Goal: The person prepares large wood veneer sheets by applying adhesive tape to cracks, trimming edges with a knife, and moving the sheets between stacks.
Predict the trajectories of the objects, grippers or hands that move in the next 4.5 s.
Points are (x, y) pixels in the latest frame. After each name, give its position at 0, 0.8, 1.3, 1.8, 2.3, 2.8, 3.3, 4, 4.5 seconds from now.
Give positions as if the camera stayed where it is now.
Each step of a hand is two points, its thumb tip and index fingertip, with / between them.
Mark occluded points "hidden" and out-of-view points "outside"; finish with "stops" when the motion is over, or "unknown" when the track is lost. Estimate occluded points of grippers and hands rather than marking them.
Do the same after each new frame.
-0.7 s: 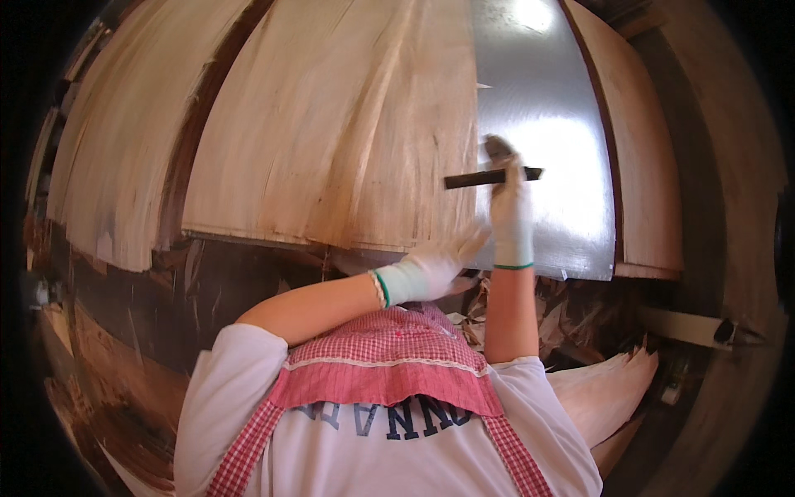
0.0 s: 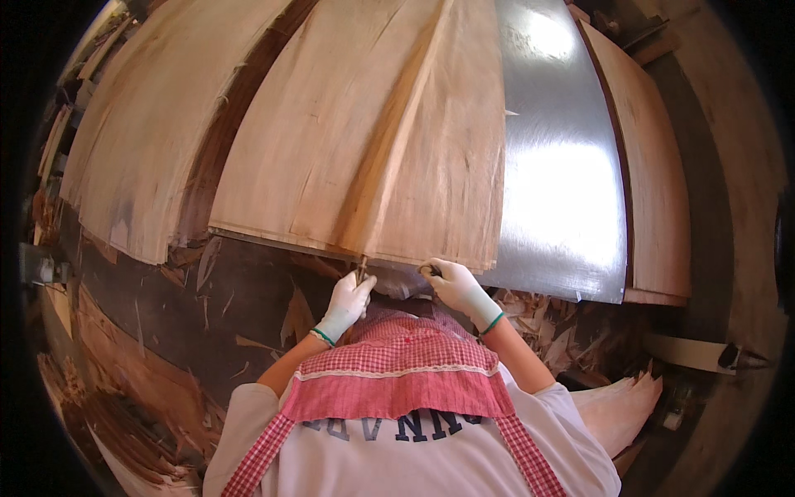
large wood veneer sheet: (373, 130) (356, 109) (351, 123) (350, 135) (372, 111) (431, 84) (461, 89) (467, 95) (502, 106)
long thin bamboo stick: (363, 266) (329, 267) hidden hidden hidden hidden (583, 107) (609, 140) hidden
dark trimming knife: (431, 270) (352, 190) (487, 191) (576, 197) (570, 258) (588, 243) (596, 284) hidden hidden
left hand: (373, 281)/(369, 288) (350, 284)/(348, 289) (312, 286)/(326, 288) (205, 250)/(223, 238) (206, 241)/(209, 233) (281, 204)/(281, 205) (313, 224)/(313, 224) (312, 224)/(310, 225) (305, 216)/(302, 217)
right hand: (428, 272)/(427, 270) (337, 192)/(352, 194) (469, 164)/(467, 168) (555, 194)/(558, 204) (560, 260)/(565, 265) (583, 243)/(585, 245) (588, 282)/(596, 284) (575, 327)/(580, 331) (597, 302)/(601, 307)

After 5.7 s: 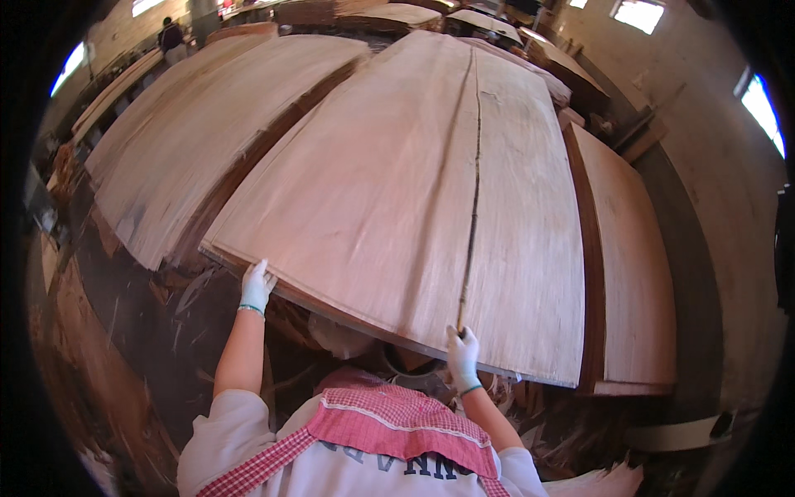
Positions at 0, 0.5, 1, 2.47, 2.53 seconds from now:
large wood veneer sheet: (416, 199) (362, 195) (387, 199) (410, 204) (411, 205)
long thin bamboo stick: (476, 193) (351, 211) (327, 320) hidden hidden
dark trimming knife: (462, 333) (378, 319) (433, 300) hidden hidden
left hand: (262, 259)/(262, 257) (286, 218)/(285, 220) (336, 353)/(322, 343) (311, 316)/(317, 325) (309, 311)/(316, 321)
right hand: (449, 328)/(450, 337) (357, 280)/(351, 286) (421, 274)/(422, 277) (528, 374)/(522, 376) (530, 371)/(526, 372)

